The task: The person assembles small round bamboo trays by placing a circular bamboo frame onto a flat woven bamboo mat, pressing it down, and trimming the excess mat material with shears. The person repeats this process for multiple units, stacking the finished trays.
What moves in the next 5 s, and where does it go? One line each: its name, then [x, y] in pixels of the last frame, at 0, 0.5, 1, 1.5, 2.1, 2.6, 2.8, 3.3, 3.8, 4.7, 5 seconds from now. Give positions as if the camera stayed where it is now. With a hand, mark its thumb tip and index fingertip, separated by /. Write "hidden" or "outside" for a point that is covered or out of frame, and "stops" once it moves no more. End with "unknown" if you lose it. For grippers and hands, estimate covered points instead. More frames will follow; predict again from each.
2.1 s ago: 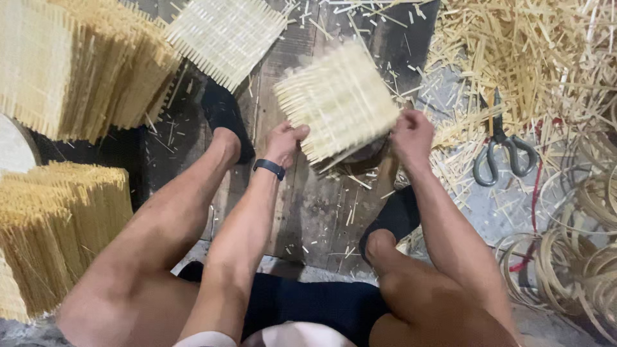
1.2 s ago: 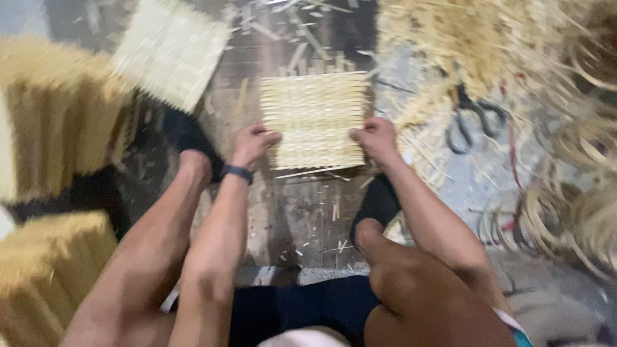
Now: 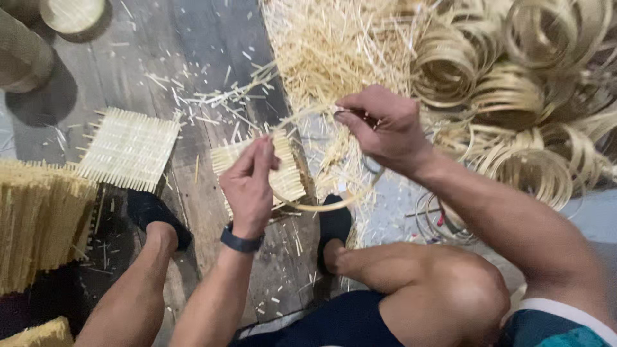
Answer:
woven bamboo mat: [265, 173] [265, 173] [265, 173] [265, 173] [265, 173] [265, 173] [265, 173] [265, 173] [265, 173] [261, 173] [267, 190]
bamboo ring: [326, 159] [304, 208] [290, 201] [266, 183] [266, 184] [266, 183] [266, 184] [268, 189] [270, 186] [268, 183] [272, 191]
left hand: [265, 146]/[267, 135] [241, 157]/[268, 172] [231, 150]/[255, 166] [220, 154]/[219, 176] [230, 191]/[229, 191] [236, 195]/[231, 195] [237, 196]/[234, 197] [241, 199]/[236, 201] [243, 201]/[236, 200] [251, 160]/[251, 158] [256, 163]/[257, 168]
right hand: [338, 116]/[337, 107] [258, 176]/[274, 165] [256, 172]/[264, 149] [303, 141]/[309, 161] [293, 167]/[294, 160] [292, 169]/[295, 164] [291, 166]/[293, 162] [291, 169]/[293, 165] [290, 167]/[294, 165] [264, 217]/[253, 196] [263, 153]/[265, 157]

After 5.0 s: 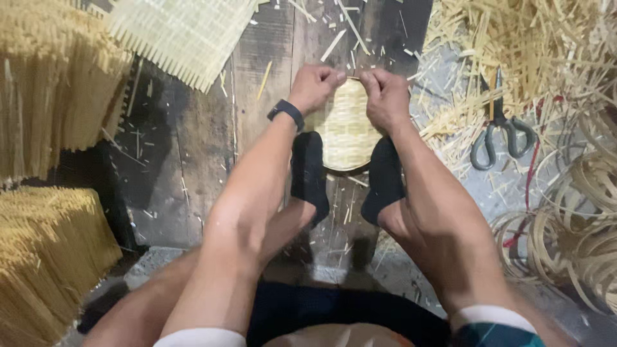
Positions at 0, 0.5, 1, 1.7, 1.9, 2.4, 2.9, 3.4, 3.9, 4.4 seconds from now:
woven bamboo mat: [347, 123] [343, 116] [351, 119] [364, 133] hidden hidden hidden hidden hidden hidden
bamboo ring: [348, 123] [345, 111] [353, 121] [365, 133] [357, 129] [366, 130] [363, 120] [370, 127] stops
large metal shears: [499, 122] [499, 122] [499, 122] [499, 122] [499, 122] [499, 122] [463, 151] [417, 124] [421, 122] [424, 119]
left hand: [343, 76]/[338, 82] [304, 69]/[298, 60] [320, 91]/[306, 75] [331, 168]/[338, 157] [299, 143]/[303, 134] [344, 130]/[338, 115] [365, 153]/[366, 97] [383, 155]/[376, 106] [364, 163]/[379, 112] [383, 153]/[359, 105]
right hand: [363, 71]/[362, 75] [319, 67]/[334, 73] [374, 68]/[383, 48] [382, 158]/[402, 118] [333, 153]/[336, 105] [361, 130]/[372, 103] [454, 176]/[456, 168] [413, 139]/[437, 130] [419, 134]/[439, 127] [424, 129]/[443, 124]

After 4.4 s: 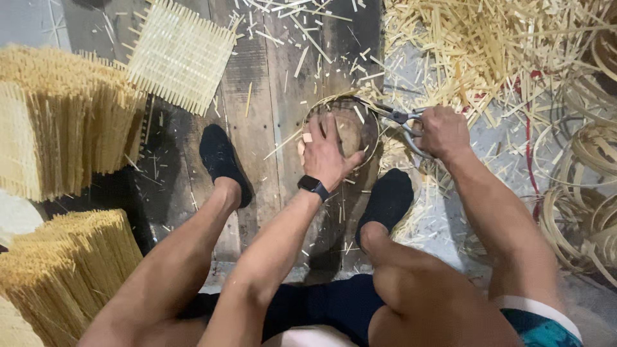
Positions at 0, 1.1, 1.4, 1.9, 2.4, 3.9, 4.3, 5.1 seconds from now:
bamboo ring: [342, 133] [335, 135] [339, 134] [337, 138] [337, 136] [340, 145] [341, 151] [345, 141]
round wooden mold with knob: [342, 133] [335, 135] [339, 133] [337, 138] [337, 135] [339, 146] [341, 153] [344, 138]
large metal shears: [401, 119] [386, 115] [379, 111] [383, 115] [390, 122] [440, 104] stops
left hand: [358, 157]/[326, 115] [332, 164]/[344, 120] [349, 159]/[333, 111] [328, 157]/[347, 116] [361, 153]/[324, 114] [330, 109]/[328, 105] [333, 114]/[329, 107] [316, 167]/[320, 172]
right hand: [407, 128]/[427, 120] [405, 123]/[420, 120] [394, 128]/[417, 113] [404, 124]/[418, 118] [402, 133]/[419, 126] [377, 132]/[380, 128] [373, 135]/[378, 134] [378, 151]/[378, 157]

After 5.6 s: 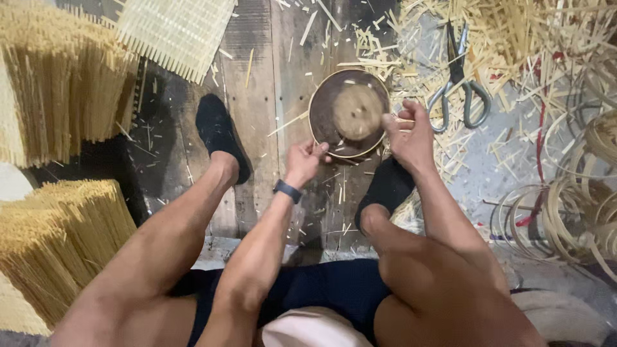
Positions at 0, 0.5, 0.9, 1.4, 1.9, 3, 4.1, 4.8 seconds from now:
woven bamboo mat: hidden [349, 126] [348, 123] [307, 52] hidden hidden hidden hidden
woven bamboo mat: [176, 27] [176, 27] [176, 27] [176, 27] [181, 6] [328, 109] [341, 102] [341, 102]
bamboo ring: [350, 113] [353, 128] [351, 126] [307, 52] hidden hidden hidden hidden
bamboo ring: hidden hidden hidden hidden hidden hidden outside [447, 191]
round wooden mold with knob: [354, 112] [357, 136] [356, 135] [397, 132] [347, 111] hidden hidden hidden
left hand: [325, 145]/[324, 140] [350, 111]/[350, 99] [334, 119]/[338, 113] [272, 69]/[273, 72] [186, 56]/[177, 77] [293, 119]/[289, 111] [271, 80]/[260, 67] [391, 131]/[406, 135]
right hand: [383, 122]/[404, 107] [332, 156]/[367, 122] [337, 157]/[368, 124] [399, 143]/[421, 115] [371, 112]/[363, 105] [370, 111]/[379, 103] outside [433, 150]/[447, 132]

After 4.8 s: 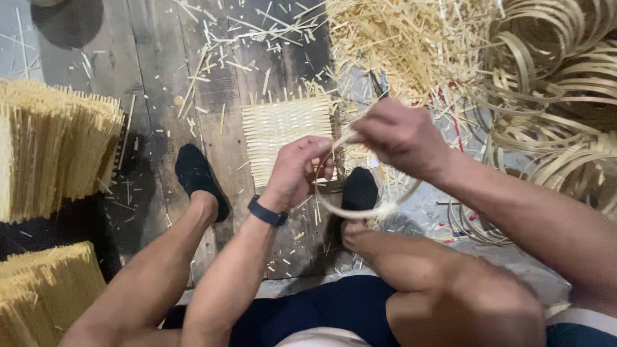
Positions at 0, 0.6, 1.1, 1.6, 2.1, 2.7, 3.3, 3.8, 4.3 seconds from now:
bamboo ring: [368, 172] [334, 161] [312, 150] [310, 166] [300, 145] [296, 146] [295, 147] [296, 147] [297, 153]
left hand: [321, 138]/[334, 142] [279, 112]/[300, 122] [263, 113]/[264, 131] [285, 123]/[276, 141] [250, 114]/[258, 131] [265, 153]/[260, 154] [263, 150]/[257, 150] [263, 152]/[258, 151] [268, 132]/[264, 126]
right hand: [349, 142]/[353, 127] [322, 126]/[334, 96] [343, 104]/[350, 128] [330, 117]/[340, 136] [340, 115]/[332, 126] [323, 133]/[328, 132] [328, 137]/[329, 132] [328, 138]/[331, 132] [288, 178]/[293, 143]

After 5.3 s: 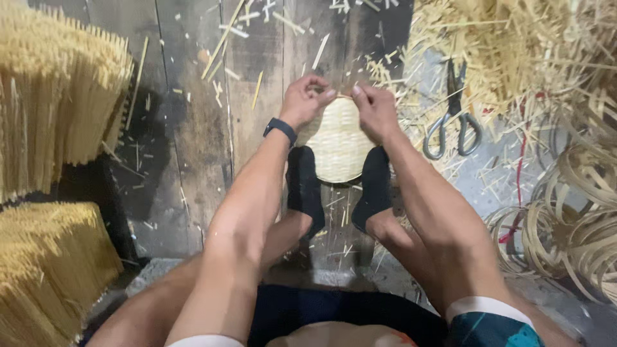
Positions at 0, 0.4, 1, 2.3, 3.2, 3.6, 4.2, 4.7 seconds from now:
woven bamboo mat: [339, 138] [334, 138] [373, 103] hidden hidden hidden hidden hidden
bamboo ring: [340, 138] [336, 135] [370, 99] [353, 145] [360, 133] [361, 138] stops
round wooden mold with knob: hidden hidden [373, 115] [354, 145] [361, 133] [361, 138] stops
large metal shears: [454, 112] [454, 112] [454, 112] [449, 111] [410, 136] [410, 133] [410, 131] [400, 124]
left hand: [334, 94]/[327, 85] [301, 115]/[296, 114] [356, 118]/[344, 88] [365, 162]/[329, 129] [383, 151]/[353, 113] [374, 164]/[366, 118] [372, 167]/[365, 120] [368, 169]/[362, 119]
right hand: [355, 89]/[354, 95] [305, 99]/[322, 96] [528, 151]/[538, 143] [431, 120]/[445, 109] [414, 153]/[429, 146] [417, 143]/[433, 136] [414, 146]/[439, 131] [410, 141]/[432, 130]

